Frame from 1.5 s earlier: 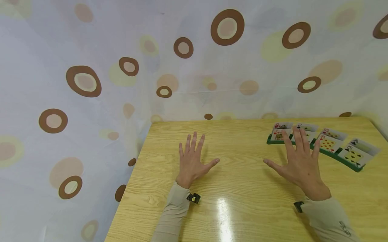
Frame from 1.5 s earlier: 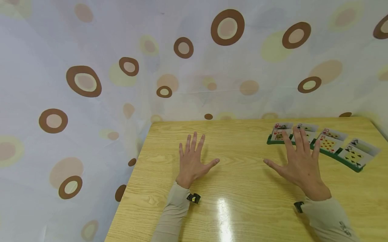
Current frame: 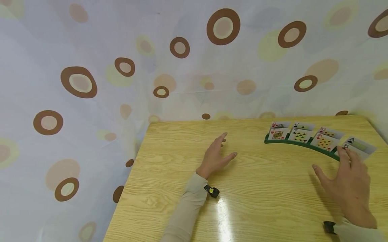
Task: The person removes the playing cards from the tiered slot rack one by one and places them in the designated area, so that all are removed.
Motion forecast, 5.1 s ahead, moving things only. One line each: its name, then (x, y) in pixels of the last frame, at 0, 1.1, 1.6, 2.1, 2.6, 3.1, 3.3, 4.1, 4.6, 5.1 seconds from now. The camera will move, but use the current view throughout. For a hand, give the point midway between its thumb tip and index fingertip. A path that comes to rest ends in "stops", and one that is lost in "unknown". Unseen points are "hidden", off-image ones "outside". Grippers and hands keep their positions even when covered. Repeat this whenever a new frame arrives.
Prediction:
green curved tiered card rack: (309, 145) (309, 145) (309, 145) (309, 145) (309, 145) (309, 145) (311, 146) (302, 150) (292, 151) (278, 151)
five of spades card: (353, 153) (353, 153) (353, 153) (353, 153) (353, 153) (353, 153) (353, 153) (342, 159) (331, 158) (314, 154)
eight of diamonds card: (324, 143) (324, 143) (324, 143) (324, 143) (324, 143) (324, 143) (324, 143) (316, 148) (306, 148) (290, 146)
seven of spades card: (299, 136) (299, 136) (299, 136) (299, 136) (299, 136) (299, 136) (299, 136) (292, 141) (282, 142) (268, 143)
left hand: (235, 141) (254, 140) (259, 140) (263, 140) (268, 141) (270, 143) (270, 143) (262, 146) (254, 148) (242, 151)
right hand: (326, 153) (349, 166) (364, 173) (358, 167) (357, 166) (355, 165) (356, 165) (355, 168) (344, 165) (323, 161)

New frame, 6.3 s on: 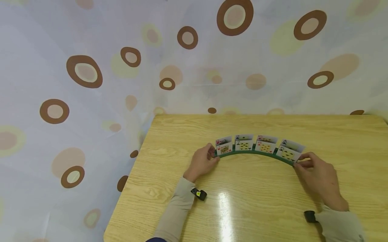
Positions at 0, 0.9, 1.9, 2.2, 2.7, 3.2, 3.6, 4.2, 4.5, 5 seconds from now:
five of spades card: (288, 154) (284, 154) (280, 152) (279, 152) (278, 151) (277, 150) (276, 149) (255, 161) (249, 168) (248, 170)
right hand: (296, 161) (293, 160) (290, 159) (290, 158) (288, 159) (286, 156) (286, 155) (266, 166) (261, 170) (259, 174)

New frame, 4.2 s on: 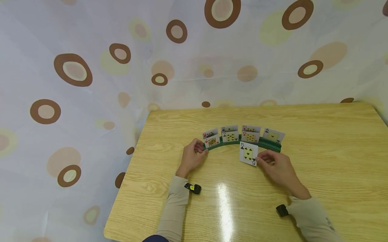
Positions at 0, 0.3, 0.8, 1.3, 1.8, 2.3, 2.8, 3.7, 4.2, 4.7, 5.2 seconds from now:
five of spades card: (249, 153) (243, 160) (241, 162) stops
eight of diamonds card: (250, 137) (250, 137) (250, 137) (250, 137) (250, 137) (250, 137) (250, 137) (252, 137) (255, 142) (259, 149) (261, 159)
right hand: (259, 157) (254, 162) (252, 165) (252, 166) (254, 161) (261, 145) (262, 140) (262, 139) (265, 143) (269, 149) (271, 158)

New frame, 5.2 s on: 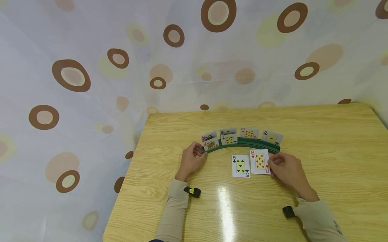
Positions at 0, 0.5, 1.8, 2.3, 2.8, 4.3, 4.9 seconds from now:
eight of diamonds card: (260, 161) (261, 166) (261, 168) (260, 167) stops
right hand: (270, 160) (271, 165) (269, 165) (267, 166) (266, 166) (245, 141) (239, 139)

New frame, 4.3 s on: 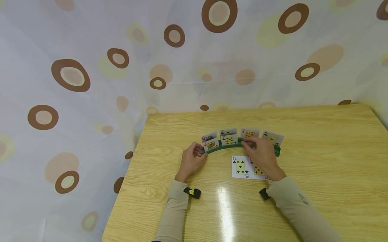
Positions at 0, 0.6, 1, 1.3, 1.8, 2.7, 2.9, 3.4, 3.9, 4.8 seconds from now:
seven of spades card: (229, 140) (229, 140) (230, 140) (233, 140) (239, 143) (251, 151) (255, 153) (266, 156) (274, 159) (280, 168)
right hand: (245, 142) (240, 139) (241, 139) (243, 139) (250, 142) (262, 151) (265, 153) (275, 156) (284, 158) (290, 163)

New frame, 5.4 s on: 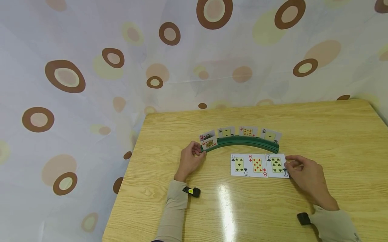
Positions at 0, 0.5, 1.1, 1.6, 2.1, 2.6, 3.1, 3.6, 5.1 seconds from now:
right hand: (287, 160) (286, 161) (285, 163) (284, 163) (279, 158) (263, 154) (247, 149) (236, 145) (227, 143)

